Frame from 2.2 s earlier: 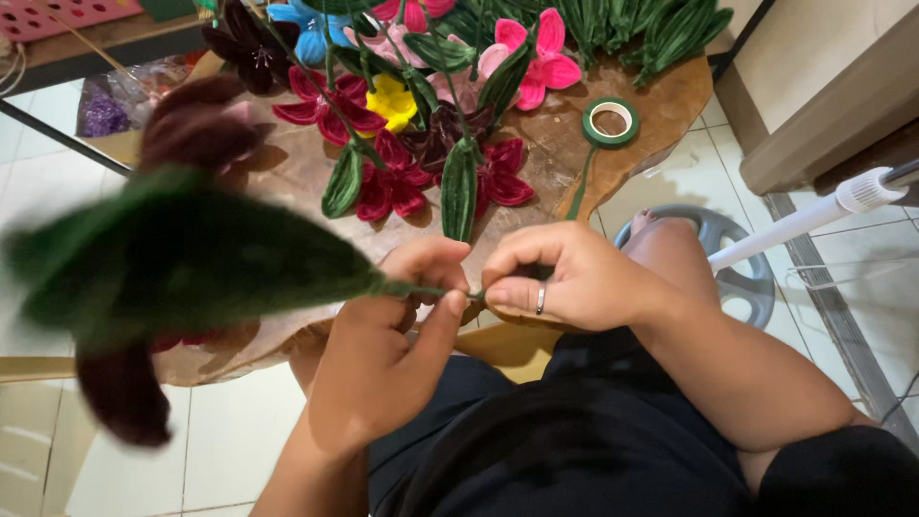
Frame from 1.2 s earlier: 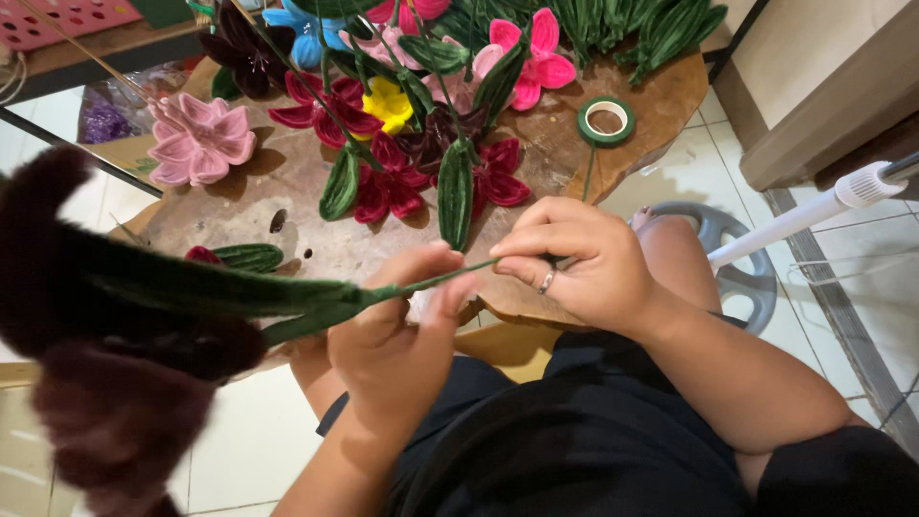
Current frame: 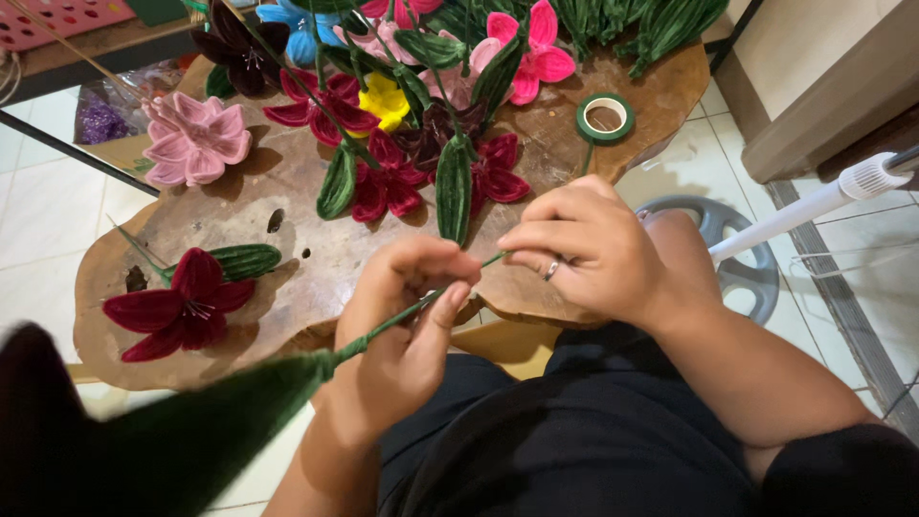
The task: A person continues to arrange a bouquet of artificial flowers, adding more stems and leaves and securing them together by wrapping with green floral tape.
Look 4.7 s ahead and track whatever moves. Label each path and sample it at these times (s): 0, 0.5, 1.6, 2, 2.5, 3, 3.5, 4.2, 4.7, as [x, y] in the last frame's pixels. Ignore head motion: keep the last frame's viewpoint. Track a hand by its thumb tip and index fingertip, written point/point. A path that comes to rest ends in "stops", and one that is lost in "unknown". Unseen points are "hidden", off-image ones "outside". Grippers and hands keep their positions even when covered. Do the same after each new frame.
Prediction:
dark maroon flower with green leaf and stem: [144, 452] [191, 475] [186, 478] [126, 441] [92, 270] [95, 175] [93, 207] [87, 212] [171, 371]
green floral tape roll: [605, 118] [598, 126] [600, 137] [599, 135] [592, 143] stops
left hand: [464, 297]/[457, 263] [476, 298]/[469, 293] [477, 307]/[469, 273] [468, 263]/[473, 257] [429, 243]/[437, 235] [435, 251]/[449, 249] [472, 276]/[467, 240] [479, 262]/[488, 261] [491, 268]/[499, 265]
right hand: [507, 262]/[505, 253] [507, 260]/[505, 250] [506, 269]/[504, 264] [507, 270]/[487, 233] [516, 260]/[510, 254] [499, 270]/[496, 268] [500, 267]/[497, 265] [515, 273]/[492, 249] [503, 264]/[501, 266]

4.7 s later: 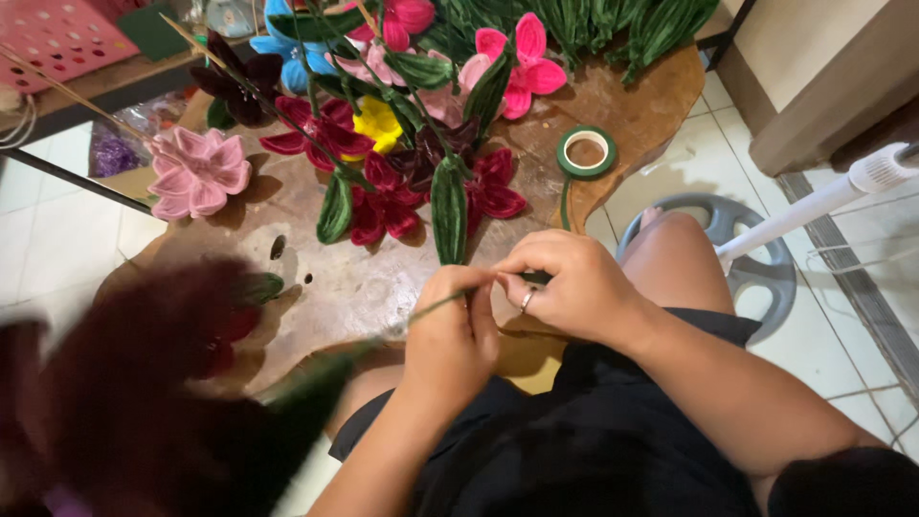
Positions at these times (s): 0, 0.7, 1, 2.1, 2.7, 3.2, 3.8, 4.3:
dark maroon flower with green leaf and stem: [172, 409] [102, 332] [148, 318] [80, 356] [94, 329] [20, 95] [329, 100] [640, 103]
left hand: [487, 288]/[495, 286] [438, 276]/[443, 272] [422, 288]/[431, 281] [448, 306]/[459, 306] [485, 319]/[484, 303] [462, 326]/[436, 269] [481, 338]/[491, 304] [535, 336]/[543, 279]
right hand: [500, 283]/[498, 284] [506, 295]/[500, 274] [558, 326]/[558, 275] [596, 302]/[583, 292] [530, 333]/[518, 325] [490, 353]/[498, 342] [502, 334]/[486, 303] [618, 252]/[590, 239]

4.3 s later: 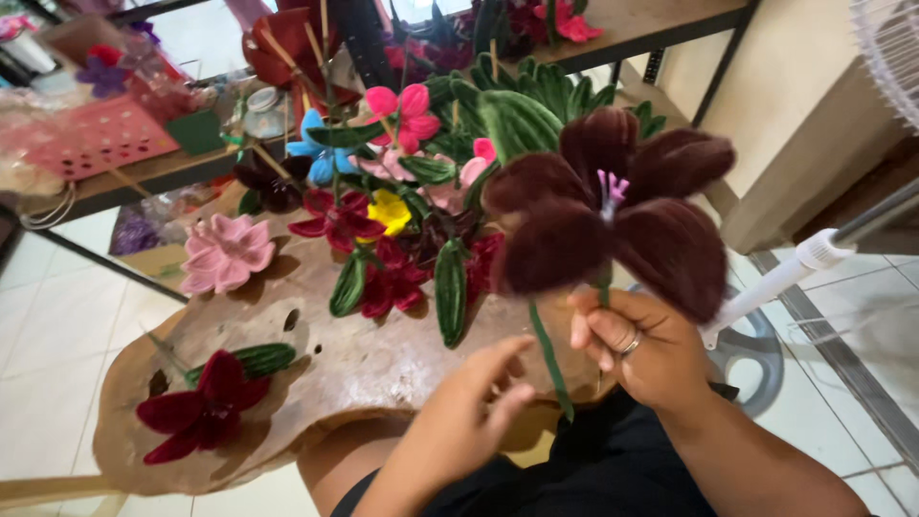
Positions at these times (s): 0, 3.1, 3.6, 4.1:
dark maroon flower with green leaf and stem: [603, 208] hidden hidden [532, 429]
right hand: [596, 324]/[573, 313] [558, 313]/[539, 301] [619, 396]/[571, 324] [572, 368]/[555, 312]

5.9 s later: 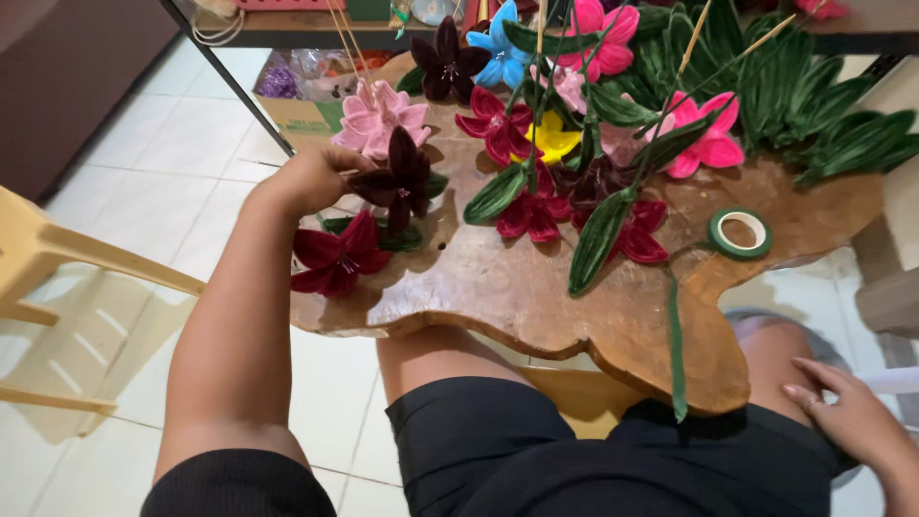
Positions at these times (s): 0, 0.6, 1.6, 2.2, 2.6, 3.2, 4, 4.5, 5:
light pink flower on a wooden stick: [381, 118] [381, 118] [381, 118] [388, 116] [410, 115] [431, 115] [441, 109] stops
light pink flower on a wooden stick: hidden hidden hidden [416, 98] [435, 90] [460, 104] [483, 99] stops
left hand: [358, 187]/[379, 185] [369, 100]/[376, 101] [290, 2]/[292, 16] [344, 29]/[344, 12] [367, 13]/[377, 28] [424, 44]/[398, 23] [377, 61]/[404, 51] [347, 17]/outside [405, 38]/[421, 45]
right hand: [789, 396]/[798, 369] [789, 398]/[796, 369] [794, 408]/[801, 379] [783, 414]/[797, 386] [779, 416]/[792, 385] [781, 401]/[796, 377] [792, 402]/[804, 374] stops

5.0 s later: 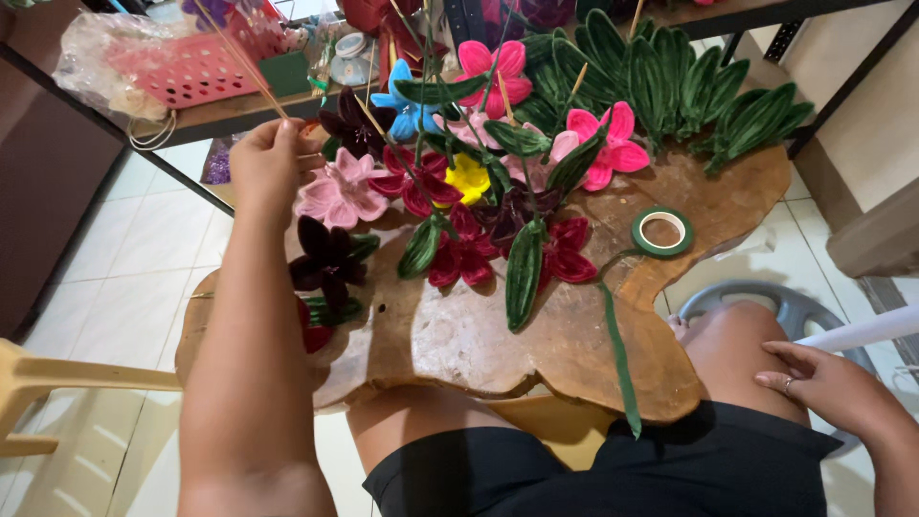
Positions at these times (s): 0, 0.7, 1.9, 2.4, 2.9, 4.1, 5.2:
light pink flower on a wooden stick: [345, 188] [343, 170] [263, 83] [379, 255] [489, 275] [556, 308] [555, 318]
left hand: [291, 131]/[309, 134] [279, 115]/[306, 127] [251, 218]/[246, 202] [414, 355]/[417, 338] [458, 375]/[464, 356] [516, 371]/[520, 350] [513, 370]/[521, 353]
right hand: [758, 385]/[767, 355] [754, 383]/[762, 353] [752, 384]/[762, 354] [755, 386]/[762, 353] [745, 351]/[745, 335] [635, 373]/[625, 362] [628, 442]/[609, 409]

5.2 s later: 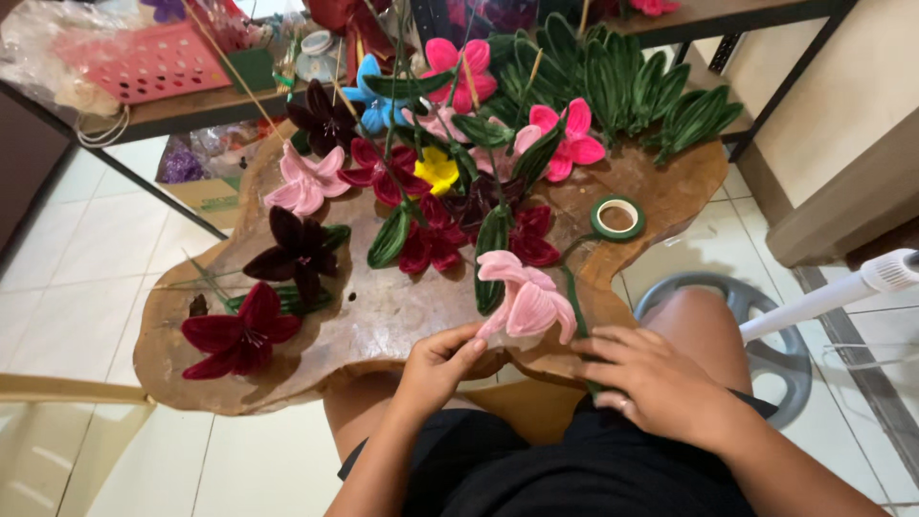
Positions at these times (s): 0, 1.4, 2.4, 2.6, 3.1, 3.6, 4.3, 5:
light pink flower on a wooden stick: [523, 302] [570, 260] [597, 280] [592, 282] [603, 270] [594, 258] [575, 256] [587, 252]
left hand: [484, 351]/[492, 336] [552, 305]/[559, 296] [571, 300]/[569, 303] [566, 299]/[568, 309] [566, 300]/[567, 286] [568, 307]/[574, 281] [554, 297]/[563, 285] [565, 294]/[565, 277]
right hand: [592, 412]/[575, 382] [585, 295]/[584, 289] [589, 306]/[611, 299] [584, 310]/[603, 306] [588, 291]/[588, 295] [576, 289]/[575, 280] [575, 281]/[579, 274] [577, 286]/[591, 275]

